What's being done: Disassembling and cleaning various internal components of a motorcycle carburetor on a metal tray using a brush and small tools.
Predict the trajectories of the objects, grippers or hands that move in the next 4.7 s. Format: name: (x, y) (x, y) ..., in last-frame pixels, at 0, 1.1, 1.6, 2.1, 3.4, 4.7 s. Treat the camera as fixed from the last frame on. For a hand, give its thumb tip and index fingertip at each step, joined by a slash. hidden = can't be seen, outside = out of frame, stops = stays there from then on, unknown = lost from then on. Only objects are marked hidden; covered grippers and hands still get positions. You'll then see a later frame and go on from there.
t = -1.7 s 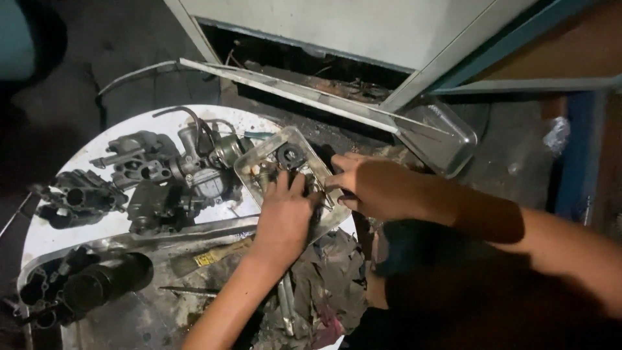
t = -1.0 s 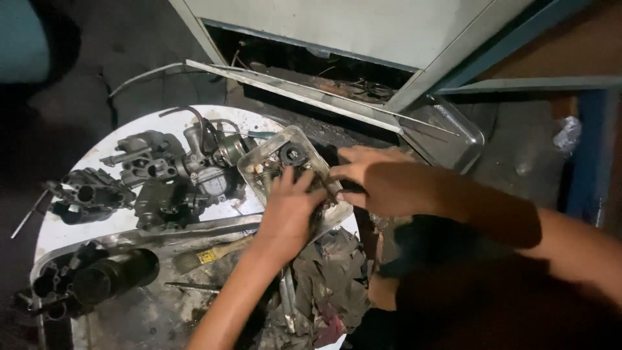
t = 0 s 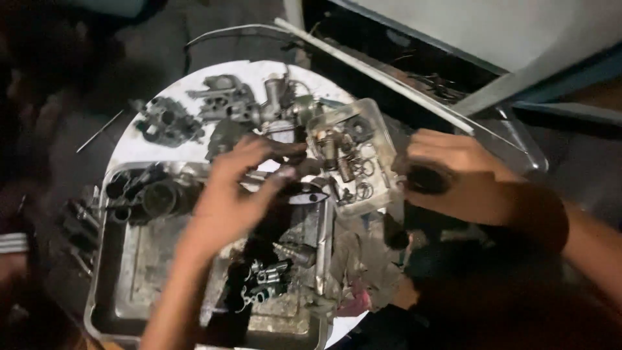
small silver carburetor body: (269, 279) (269, 279) (269, 279) (269, 279) (269, 279) (228, 296)
left hand: (292, 173)/(301, 149) (310, 188)/(308, 169) (302, 201)/(297, 183) (311, 206)/(310, 188) (334, 190)/(339, 182) (224, 296)/(226, 272)
right hand: (399, 187)/(404, 183) (394, 184)/(383, 166) (366, 193)/(334, 167) (370, 193)/(352, 175) (373, 173)/(356, 176) (245, 276)/(250, 277)

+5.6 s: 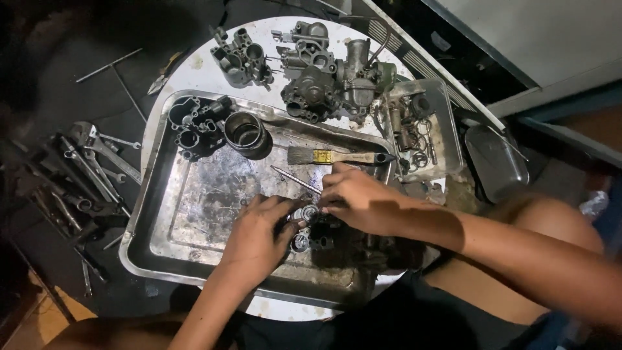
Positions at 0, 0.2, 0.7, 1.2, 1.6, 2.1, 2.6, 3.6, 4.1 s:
small silver carburetor body: (309, 227) (310, 226) (327, 232) stops
clear plastic tub of small parts: (423, 131) (423, 131) (423, 124) (428, 125) (422, 124) (422, 124) (422, 124) (430, 128) (447, 125)
metal throttle slide cylinder: (396, 120) (396, 120) (396, 120) (396, 120) (396, 120) (396, 120) hidden hidden (416, 114)
left hand: (292, 229)/(299, 209) (291, 228)/(299, 210) (326, 210)/(325, 187) (413, 171)/(417, 159) (405, 146)/(417, 142) (395, 134)/(390, 114) (398, 137)/(405, 120) (408, 133)/(412, 108) (435, 134)/(425, 93)
right hand: (329, 211)/(324, 209) (331, 210)/(325, 205) (444, 144)/(469, 144) (466, 152)/(461, 143) (439, 159)/(426, 139) (430, 152)/(400, 141) (421, 168)/(409, 142) (445, 135)/(446, 117) (473, 126)/(463, 101)

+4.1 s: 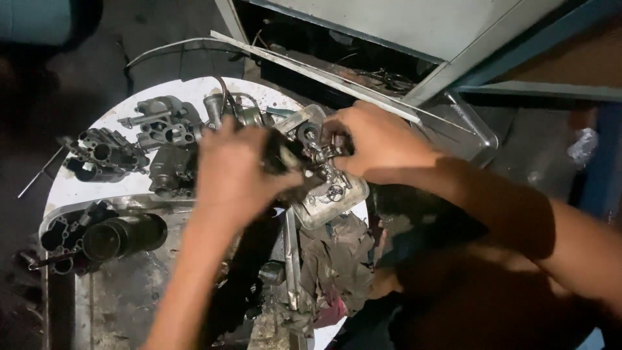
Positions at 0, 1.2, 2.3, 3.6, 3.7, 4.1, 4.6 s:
wooden-handled brush with yellow label: (210, 234) (210, 234) (210, 234) (210, 234) (210, 234) (222, 244) (200, 245)
small silver carburetor body: (225, 321) (225, 321) (225, 321) (225, 321) (225, 321) (214, 328) (212, 322)
clear plastic tub of small parts: (316, 167) (314, 169) (313, 169) (297, 180) stops
metal throttle slide cylinder: (290, 158) (312, 191) stops
left hand: (300, 185)/(275, 145) (303, 159)/(313, 152) (279, 182)/(265, 155) outside/(106, 310) outside/(155, 305) outside/(180, 307) outside/(185, 305)
right hand: (331, 168)/(320, 139) (336, 155)/(341, 142) (325, 134)/(326, 114) (284, 232)/(275, 193) (276, 261)/(253, 235) (277, 236)/(244, 226) (210, 248)/(214, 232)

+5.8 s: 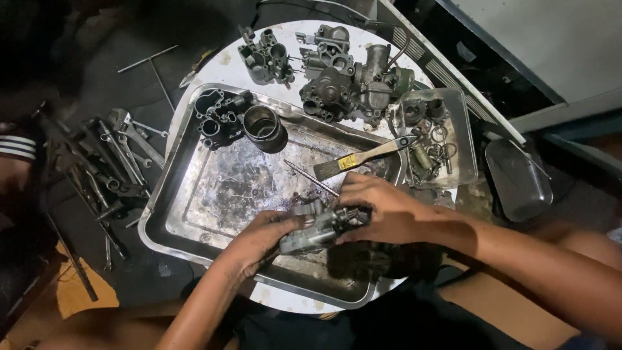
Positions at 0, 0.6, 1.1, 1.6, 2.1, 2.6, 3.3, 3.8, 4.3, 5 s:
small silver carburetor body: (319, 227) (323, 215) (325, 213) (325, 226) (319, 227) (315, 228) (309, 212) (319, 233) (309, 234) (309, 234)
thin brass jet tube: hidden hidden hidden hidden hidden hidden (348, 188) (345, 201) (323, 196) (295, 198)
left hand: (302, 222)/(301, 225) (299, 222)/(298, 232) (306, 225)/(306, 225) (328, 258)/(321, 204) (320, 250)/(316, 219) (318, 251)/(312, 221) (309, 239)/(302, 205) (320, 263)/(304, 205) (330, 213)/(319, 180) (290, 192)/(309, 185)
right hand: (342, 237)/(342, 209) (338, 228)/(341, 210) (350, 220)/(348, 213) (341, 229)/(342, 218) (341, 238)/(338, 224) (345, 244)/(335, 232) (362, 188)/(356, 181) (363, 195)/(358, 186) (337, 195)/(335, 177) (318, 193)/(306, 171)

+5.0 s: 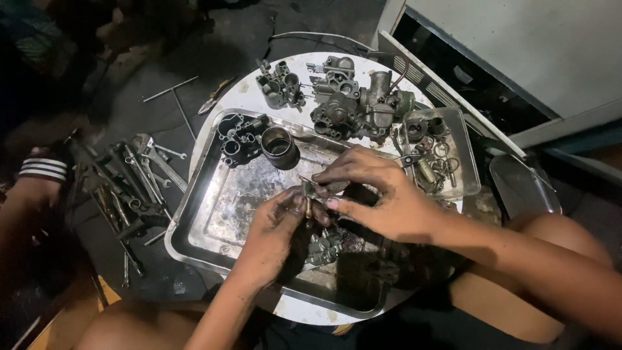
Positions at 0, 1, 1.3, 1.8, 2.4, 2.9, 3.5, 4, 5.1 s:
wooden-handled brush with yellow label: (400, 160) (361, 145) (310, 128) (269, 128) (278, 123) (345, 147) (366, 146) (362, 145) (355, 154)
thin brass jet tube: (309, 207) (243, 180) (233, 175) (237, 171) (254, 168) (276, 169) (294, 172) stops
left hand: (305, 202)/(321, 195) (230, 183)/(227, 173) (218, 175)/(213, 167) (222, 171)/(216, 161) (239, 168)/(238, 159) (268, 172)/(267, 167) (279, 173)/(282, 168) (279, 168)/(284, 167) (280, 167)/(284, 171)
right hand: (331, 200)/(320, 181) (377, 161)/(380, 144) (331, 139)/(330, 125) (271, 128)/(270, 123) (282, 125)/(283, 122) (362, 140)/(372, 138) (376, 141)/(382, 131) (370, 147)/(373, 145) (366, 166)/(370, 164)

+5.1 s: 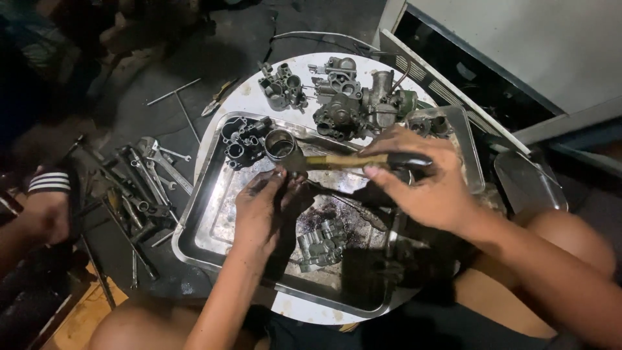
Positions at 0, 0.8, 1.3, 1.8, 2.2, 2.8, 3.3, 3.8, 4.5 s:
wooden-handled brush with yellow label: (358, 160) (341, 183) (341, 191) (346, 184) (342, 184) (364, 154) (367, 135) (293, 137) (296, 123)
thin brass jet tube: (294, 174) hidden hidden hidden hidden (292, 176) (285, 170) (276, 178) (304, 204)
left hand: (283, 170)/(287, 175) (284, 174)/(287, 180) (283, 174)/(281, 178) (284, 173)/(278, 178) (280, 176)/(271, 180) (282, 179)/(268, 172) (277, 181)/(280, 163) (276, 187)/(268, 176) (296, 207)/(293, 196)
right hand: (369, 170)/(373, 168) (360, 198)/(356, 190) (361, 214)/(358, 204) (361, 210)/(358, 196) (362, 209)/(357, 196) (379, 161)/(381, 157) (380, 142)/(380, 133) (292, 142)/(294, 141) (297, 121)/(296, 118)

